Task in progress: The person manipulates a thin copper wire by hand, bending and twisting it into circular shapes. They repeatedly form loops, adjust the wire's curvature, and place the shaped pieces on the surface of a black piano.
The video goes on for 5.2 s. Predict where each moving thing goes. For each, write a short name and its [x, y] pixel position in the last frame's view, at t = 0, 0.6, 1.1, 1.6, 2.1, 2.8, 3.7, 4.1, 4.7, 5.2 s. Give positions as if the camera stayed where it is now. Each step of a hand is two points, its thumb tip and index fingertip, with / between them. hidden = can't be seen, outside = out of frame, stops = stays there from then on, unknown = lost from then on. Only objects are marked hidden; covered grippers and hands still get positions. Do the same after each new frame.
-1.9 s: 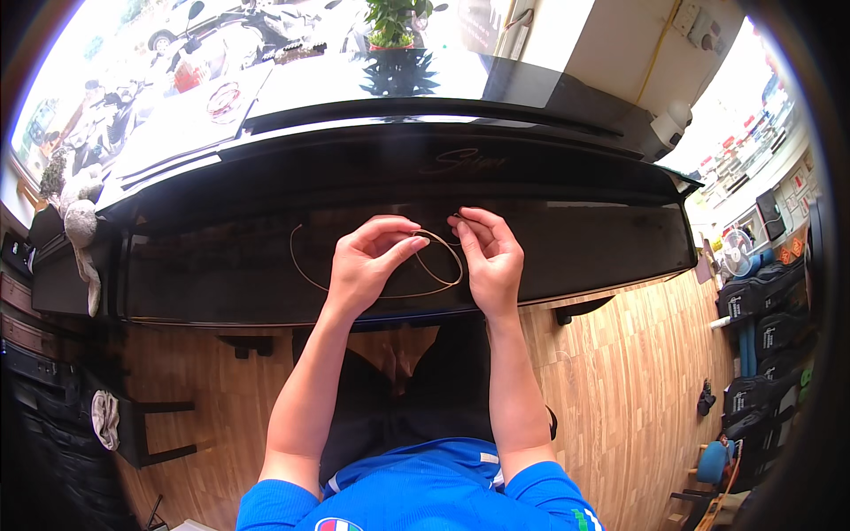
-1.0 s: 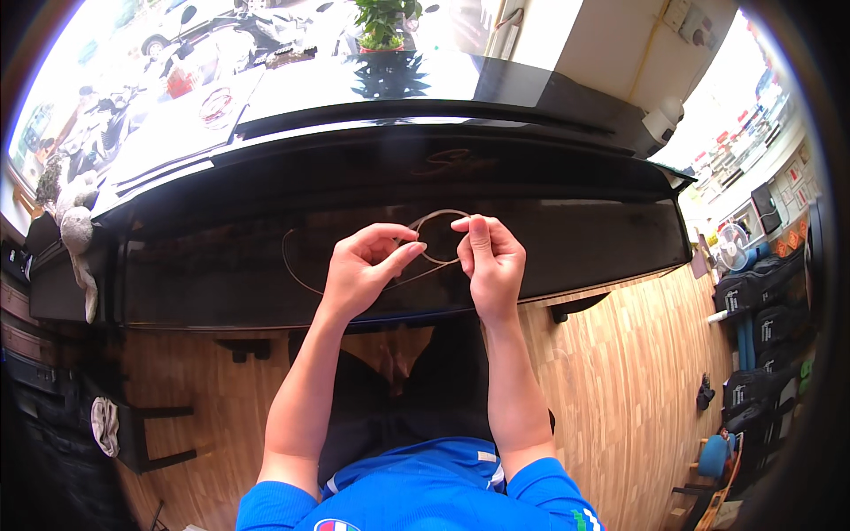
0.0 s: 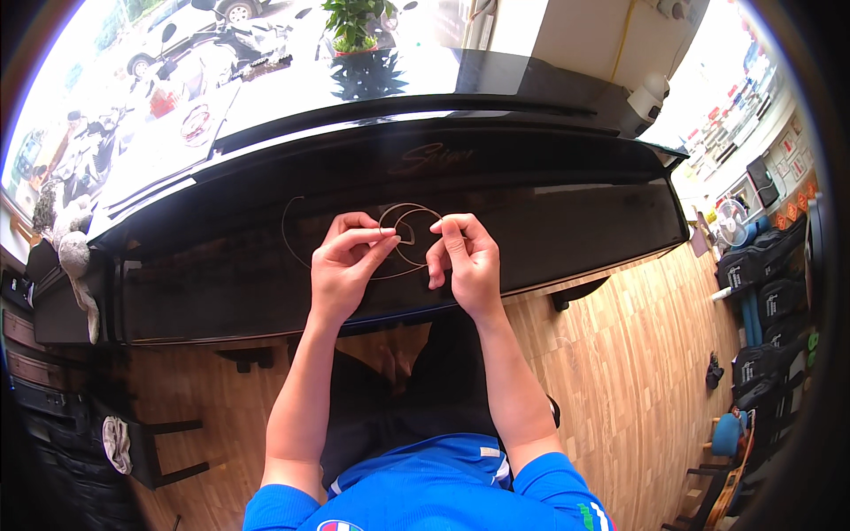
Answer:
thin copper wire: [406, 236] [425, 234] [411, 230] [407, 227] [416, 239] [430, 245] [421, 246] [420, 247] [497, 241] [419, 252]
left hand: [387, 240]/[387, 227] [423, 265]/[411, 216] [391, 231]/[375, 192] [393, 228]/[392, 224] [401, 232]/[394, 218] [410, 248]/[413, 240] [379, 227]/[381, 217] [395, 232]/[393, 209] [462, 310]/[434, 230] [340, 250]/[364, 256]
right hand: [448, 223]/[435, 231] [468, 215]/[450, 226] [454, 220]/[432, 224] [457, 221]/[429, 220] [426, 220]/[421, 220] [438, 218]/[437, 224] [481, 213]/[450, 215] [497, 216]/[460, 252] [476, 230]/[459, 242] [489, 213]/[487, 215]

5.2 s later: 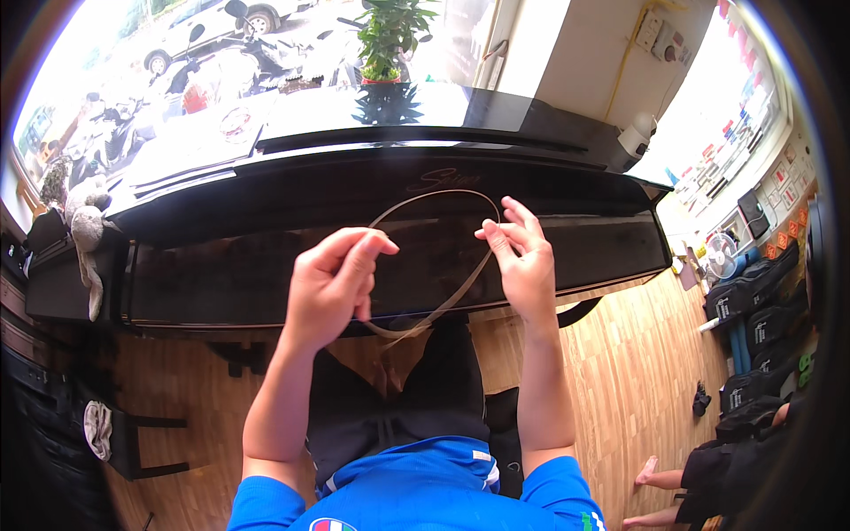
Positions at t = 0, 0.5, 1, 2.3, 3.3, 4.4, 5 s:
thin copper wire: [433, 252] [382, 225] [375, 251] [440, 247] [422, 324] [411, 332] [411, 319]
left hand: [373, 241]/[390, 249] [271, 227]/[284, 238] [175, 258]/[189, 260] [406, 271]/[416, 264] [414, 325]/[418, 316] [398, 332]/[402, 306] [392, 297]/[408, 315]
right hand: [490, 226]/[488, 229] [503, 241]/[501, 247] [541, 249]/[545, 270] [491, 245]/[483, 265] [434, 325]/[424, 345] [426, 334]/[416, 358] [430, 304]/[421, 313]

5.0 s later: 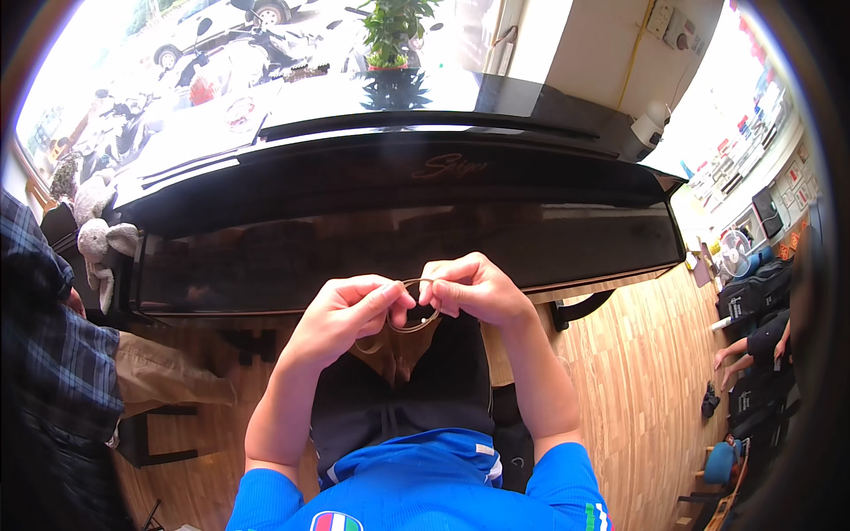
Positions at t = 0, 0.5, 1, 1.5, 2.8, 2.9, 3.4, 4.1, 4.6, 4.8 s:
thin copper wire: [413, 308] [394, 291] [404, 298] [400, 284] [419, 290] [417, 291] [418, 287] [444, 262] [390, 237] [389, 239]
left hand: [393, 285]/[410, 304] [380, 269]/[392, 280] [386, 271]/[403, 287] [373, 261]/[391, 276] [389, 267]/[407, 282] [385, 262]/[402, 278] [387, 265]/[414, 273] [375, 311]/[381, 309] [305, 223]/[326, 219] [312, 206]/[336, 201]
right hand: [433, 293]/[424, 302] [432, 305]/[405, 290] [426, 281]/[413, 269] [426, 287]/[420, 287] [429, 285]/[435, 277] [429, 293]/[440, 284] [447, 271]/[432, 276] [482, 243]/[467, 248] [433, 236]/[419, 244] [422, 244]/[410, 252]

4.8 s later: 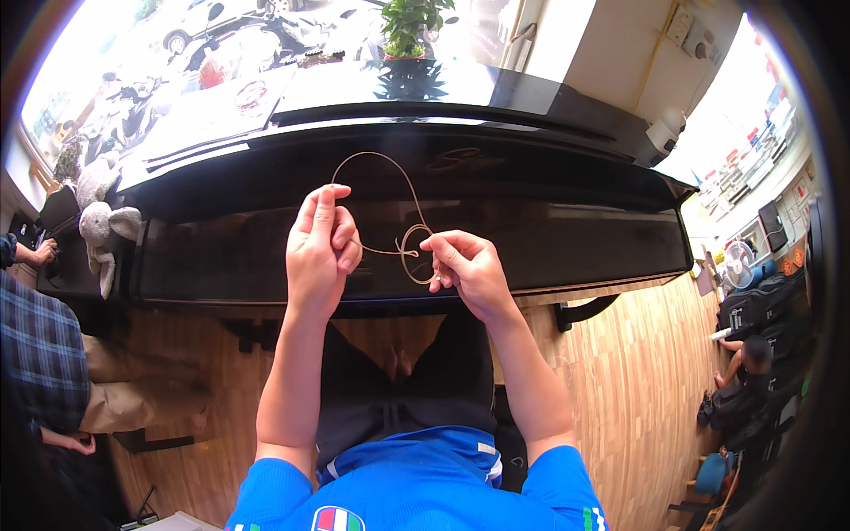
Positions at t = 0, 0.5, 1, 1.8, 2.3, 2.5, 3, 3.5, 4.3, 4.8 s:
thin copper wire: [402, 232] [420, 252] [441, 221] [415, 231] [410, 238] [411, 241] [429, 227] [434, 239] [432, 256] [433, 269]
left hand: [324, 195]/[350, 191] [391, 229]/[420, 237] [419, 314]/[416, 262] [346, 233]/[358, 223] [405, 258]/[413, 245] [424, 274]/[412, 238] [429, 354]/[439, 337] [387, 246]/[393, 232] [401, 257]/[407, 244] [426, 275]/[431, 253]
right hand: [436, 238]/[422, 246] [435, 235]/[426, 236] [466, 218]/[458, 216] [442, 225]/[429, 226] [428, 226]/[421, 227] [433, 225]/[427, 226] [456, 215]/[445, 215] [453, 218]/[440, 227] [450, 226]/[445, 234] [430, 245]/[430, 247]

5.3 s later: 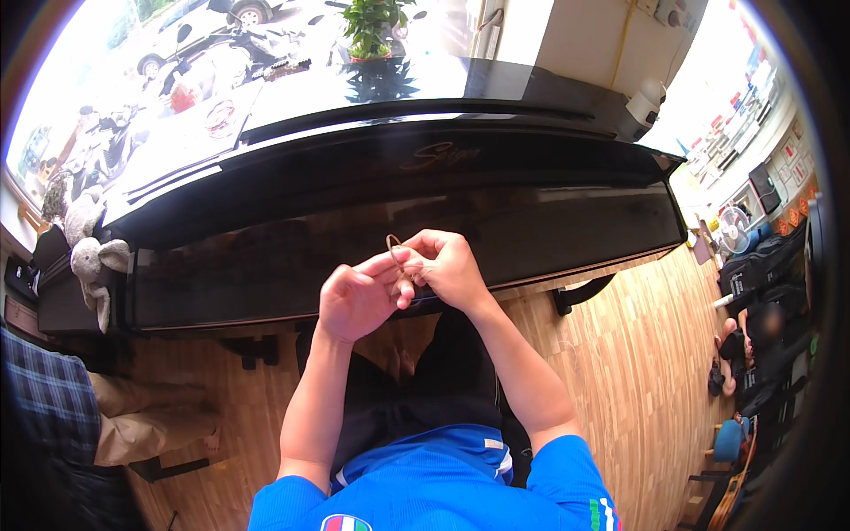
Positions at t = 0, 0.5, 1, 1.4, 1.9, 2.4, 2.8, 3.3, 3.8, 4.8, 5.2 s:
thin copper wire: [397, 258] [400, 210] [404, 214] [399, 209] [380, 214] [383, 218] [388, 233] stops
left hand: [377, 263]/[407, 247] [383, 197]/[390, 216] [389, 199]/[394, 222] [375, 198]/[391, 213] [349, 193]/[369, 210] [351, 193]/[375, 208] [366, 200]/[384, 208] [383, 211]/[395, 214] [387, 211]/[394, 220] stops
right hand: [403, 254]/[402, 253] [419, 201]/[413, 204] [413, 221]/[406, 212] [443, 200]/[436, 210] [496, 193]/[479, 195] [455, 198]/[446, 185] [413, 230]/[399, 225] [402, 244]/[407, 208] [411, 245]/[406, 207] [402, 244]/[405, 231] [432, 172]/[451, 156]

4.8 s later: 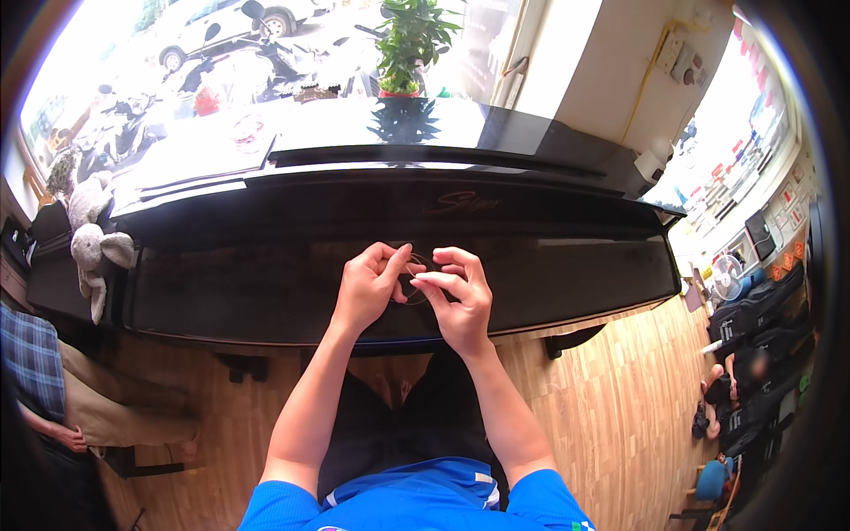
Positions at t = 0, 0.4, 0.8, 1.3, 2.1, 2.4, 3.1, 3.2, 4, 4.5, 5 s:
thin copper wire: [416, 276] [410, 274] [414, 266] [401, 284] [415, 269] [421, 272] [423, 272] [422, 272] [420, 272] [420, 275] [433, 267]
left hand: [406, 249]/[406, 263] [403, 252]/[406, 262] [409, 260]/[413, 264] [413, 265]/[411, 255] [406, 262]/[408, 247] [416, 277]/[417, 249] [399, 255]/[395, 233] [404, 260]/[401, 240] [409, 268]/[408, 250] [409, 277]/[413, 263] [400, 260]/[402, 242]
right hand: [418, 286]/[423, 274] [457, 222]/[476, 207] [425, 254]/[426, 244] [417, 276]/[409, 260] [434, 256]/[428, 248] [432, 260]/[425, 249] [437, 254]/[432, 251] [435, 256]/[430, 254] [438, 254]/[433, 253] [434, 258]/[430, 256] [446, 250]/[443, 250]

